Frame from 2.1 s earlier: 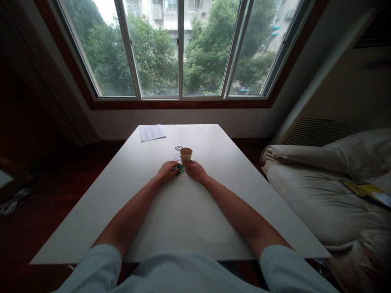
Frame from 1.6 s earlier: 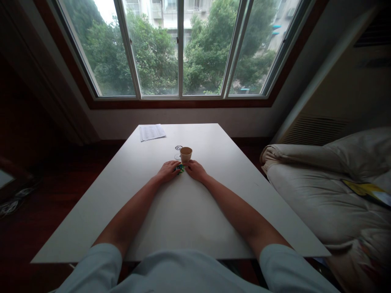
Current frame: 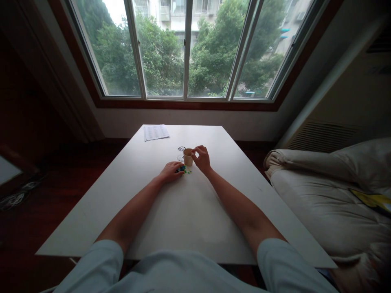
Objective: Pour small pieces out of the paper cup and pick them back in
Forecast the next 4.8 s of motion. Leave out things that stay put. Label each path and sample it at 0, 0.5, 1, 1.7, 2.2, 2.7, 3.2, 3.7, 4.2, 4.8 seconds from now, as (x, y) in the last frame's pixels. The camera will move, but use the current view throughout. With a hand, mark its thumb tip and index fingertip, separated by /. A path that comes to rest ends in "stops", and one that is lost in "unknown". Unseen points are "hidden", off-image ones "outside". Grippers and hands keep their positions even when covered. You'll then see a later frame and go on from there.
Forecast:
right hand: (194, 153)/(192, 153) (196, 155)/(193, 155) (189, 173)/(193, 172) (191, 171)/(189, 170) (190, 171)/(187, 170) stops

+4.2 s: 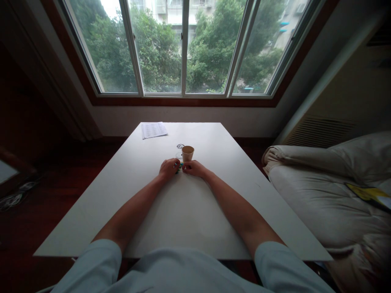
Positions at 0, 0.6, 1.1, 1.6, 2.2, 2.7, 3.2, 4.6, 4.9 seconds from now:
left hand: (178, 165)/(180, 166) (178, 164)/(180, 164) (177, 161)/(180, 160) (177, 159)/(182, 158) (184, 162)/(187, 152) (174, 159)/(176, 154) (173, 161)/(176, 161) (168, 172)/(170, 172) (170, 168)/(171, 167)
right hand: (185, 171)/(184, 170) (186, 168)/(184, 167) (186, 169)/(184, 168) (187, 169)/(184, 168) (186, 169)/(183, 168) (186, 166)/(185, 165) (188, 159)/(187, 157) (193, 153)/(190, 152) (197, 152)/(194, 151)

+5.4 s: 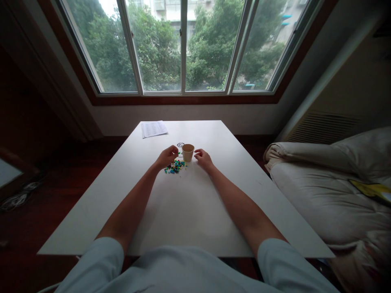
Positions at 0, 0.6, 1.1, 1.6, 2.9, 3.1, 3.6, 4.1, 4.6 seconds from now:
left hand: (178, 156)/(178, 154) (181, 147)/(183, 148) (179, 148)/(182, 146) (179, 160)/(182, 158) (176, 161)/(180, 158) (174, 160)/(178, 159) (171, 158)/(174, 156) (170, 160)/(173, 159) (173, 161)/(177, 161)
right hand: (197, 157)/(195, 153) (196, 157)/(193, 154) (196, 157)/(193, 155) (194, 157)/(193, 152) (194, 157)/(192, 152) (192, 157)/(191, 156) (190, 160)/(185, 160) stops

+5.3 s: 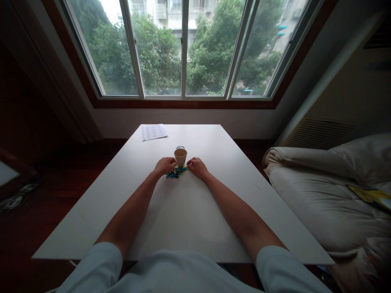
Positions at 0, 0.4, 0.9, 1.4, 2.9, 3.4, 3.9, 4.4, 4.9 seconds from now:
left hand: (176, 164)/(176, 166) (179, 179)/(176, 179) (179, 172)/(176, 173) (170, 170)/(167, 171) (165, 174)/(166, 172) (164, 175)/(167, 173) (164, 175)/(165, 173) (166, 174)/(167, 173) (168, 163)/(169, 163)
right hand: (190, 166)/(187, 166) (189, 167)/(187, 166) (189, 167)/(187, 167) (190, 161)/(189, 160) (191, 156)/(190, 155) (188, 167)/(187, 165) (190, 164)/(188, 165) (189, 167)/(187, 167) (191, 164)/(189, 163)

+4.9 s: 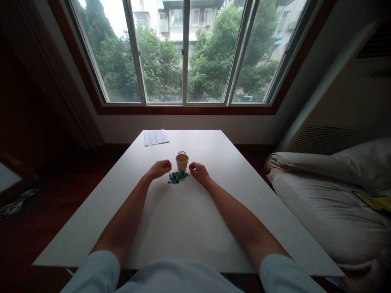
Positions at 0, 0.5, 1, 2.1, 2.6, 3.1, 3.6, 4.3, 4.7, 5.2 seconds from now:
left hand: (170, 169)/(171, 169) (174, 174)/(176, 173) (177, 176)/(180, 174) (174, 170)/(177, 169) (174, 167)/(175, 165) (177, 167)/(177, 165) (181, 168)/(180, 167) (180, 176)/(181, 177) (181, 181)/(182, 180) (183, 181)/(184, 180)
right hand: (192, 169)/(190, 169) (194, 165)/(192, 164) (194, 163)/(192, 163) (189, 166)/(185, 166) (186, 168)/(183, 159) (184, 169)/(181, 168) (182, 172)/(180, 169) (188, 161)/(187, 159) (196, 160)/(193, 159) (196, 163)/(194, 162)

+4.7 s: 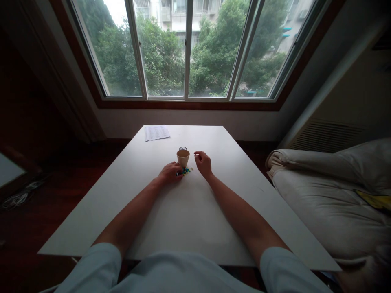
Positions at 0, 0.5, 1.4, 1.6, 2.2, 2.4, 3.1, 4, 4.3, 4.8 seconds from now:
left hand: (182, 176)/(183, 174) (184, 176)/(185, 175) (182, 172)/(184, 172) (182, 169)/(184, 170) (181, 165)/(183, 166) (179, 164)/(182, 165) (179, 163)/(183, 155) (180, 166)/(184, 155) (174, 162)/(178, 158) (181, 170)/(183, 168)
right hand: (197, 156)/(195, 154) (198, 158)/(195, 157) (197, 159)/(194, 158) (196, 159)/(194, 158) (196, 160)/(193, 159) (196, 160)/(193, 159) (197, 160)/(194, 159) (196, 160)/(193, 159) (195, 162)/(192, 162) (193, 167)/(191, 168)

